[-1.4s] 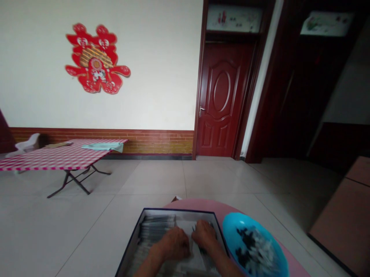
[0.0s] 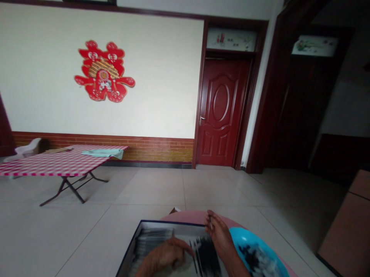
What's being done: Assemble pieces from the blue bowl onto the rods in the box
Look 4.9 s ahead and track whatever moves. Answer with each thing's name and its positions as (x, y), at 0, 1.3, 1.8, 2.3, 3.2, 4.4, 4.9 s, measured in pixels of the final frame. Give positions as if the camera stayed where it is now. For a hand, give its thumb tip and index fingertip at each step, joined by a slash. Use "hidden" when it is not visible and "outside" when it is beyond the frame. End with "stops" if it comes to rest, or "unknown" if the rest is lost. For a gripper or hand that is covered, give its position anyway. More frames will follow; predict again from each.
clear pen barrel: hidden (171, 227) (186, 238) (190, 235) (192, 232) (193, 239) (192, 238)
thin black pen refill: (209, 225) (204, 239) (209, 236) (196, 231) hidden hidden hidden
left hand: (184, 258)/(193, 255) (183, 229)/(180, 229) (189, 237)/(187, 246) (186, 241)/(192, 232) (190, 232)/(195, 218) (190, 240)/(196, 237) (189, 240)/(195, 235)
right hand: (209, 217)/(208, 213) (192, 227)/(190, 237) (198, 223)/(195, 236) (198, 230)/(199, 229) (198, 226)/(194, 223) (251, 271)/(240, 265) unknown

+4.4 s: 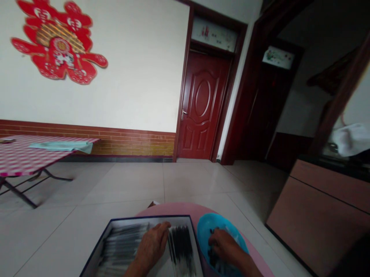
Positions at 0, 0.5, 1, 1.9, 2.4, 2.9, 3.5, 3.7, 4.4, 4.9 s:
left hand: (165, 231)/(171, 227) (164, 231)/(170, 225) (165, 231)/(171, 223) (165, 226)/(171, 221) (167, 229)/(174, 219) (166, 229)/(174, 220) (165, 228)/(168, 230) stops

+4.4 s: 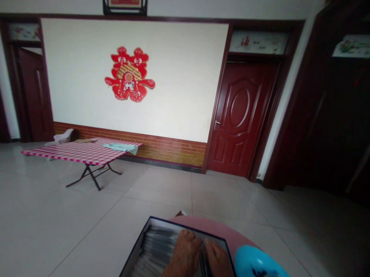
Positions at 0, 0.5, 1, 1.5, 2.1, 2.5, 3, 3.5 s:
clear pen barrel: (202, 243) (202, 244) (202, 244) (202, 244) (202, 245) (202, 245) (188, 230) (183, 222)
left hand: (198, 246)/(201, 249) (198, 247)/(200, 250) (197, 248)/(200, 250) (197, 248)/(199, 249) (198, 249)/(201, 249) (200, 250)/(201, 251) (192, 230)/(193, 240) (187, 224)/(188, 223)

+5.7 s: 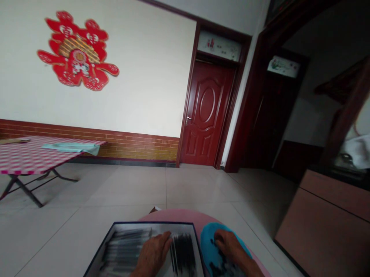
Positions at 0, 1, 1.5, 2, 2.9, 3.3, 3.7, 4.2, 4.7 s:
clear pen barrel: (170, 238) (172, 234) (171, 227) (170, 229) (167, 231) (167, 233) (167, 232) (166, 224) (139, 225)
small translucent pen cap: hidden hidden (175, 223) (173, 226) (171, 228) (170, 231) (171, 229) hidden hidden
left hand: (169, 239)/(171, 235) (168, 239)/(175, 228) (165, 235)/(173, 224) (166, 237)/(174, 223) (163, 235)/(167, 239) (163, 238)/(168, 239) (165, 238)/(169, 240) (163, 234)/(167, 227) (137, 233)/(142, 232)
right hand: (219, 241)/(215, 241) (228, 246)/(226, 246) (178, 218)/(177, 219) (176, 222)/(176, 219) (172, 227)/(170, 224) (171, 230)/(170, 231) (172, 228)/(170, 229) (176, 223)/(175, 220) (174, 223)/(173, 221)

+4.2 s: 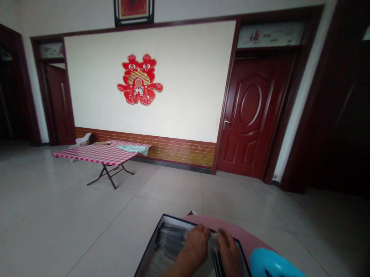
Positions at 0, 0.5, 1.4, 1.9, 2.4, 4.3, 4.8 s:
clear pen barrel: (208, 232) (182, 223) hidden hidden hidden hidden hidden
thin black pen refill: hidden hidden hidden hidden hidden (220, 229) (227, 233)
left hand: (205, 240)/(208, 235) (181, 230)/(184, 231) (172, 231)/(173, 230) (164, 259)/(167, 264) (181, 234)/(184, 236) (203, 235)/(206, 235) (205, 237)/(209, 236)
right hand: (220, 234)/(218, 230) (218, 233)/(215, 230) (197, 261)/(192, 263) outside (198, 252)/(196, 257) (219, 234)/(216, 224) (221, 232)/(215, 237)

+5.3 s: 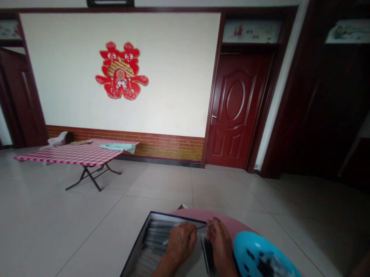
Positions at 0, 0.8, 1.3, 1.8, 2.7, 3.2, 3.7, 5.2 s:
left hand: (193, 229)/(197, 236) (194, 232)/(200, 224) (195, 233)/(200, 227) (195, 234)/(200, 227) (196, 233)/(200, 234) (196, 233)/(198, 236) (195, 232)/(200, 225) (195, 231)/(201, 225)
right hand: (213, 221)/(211, 218) (210, 226)/(204, 222) (285, 269)/(272, 261) (275, 261)/(268, 258) (205, 226)/(204, 225) (203, 228)/(202, 225) (234, 227)/(233, 224) (203, 229)/(200, 224)

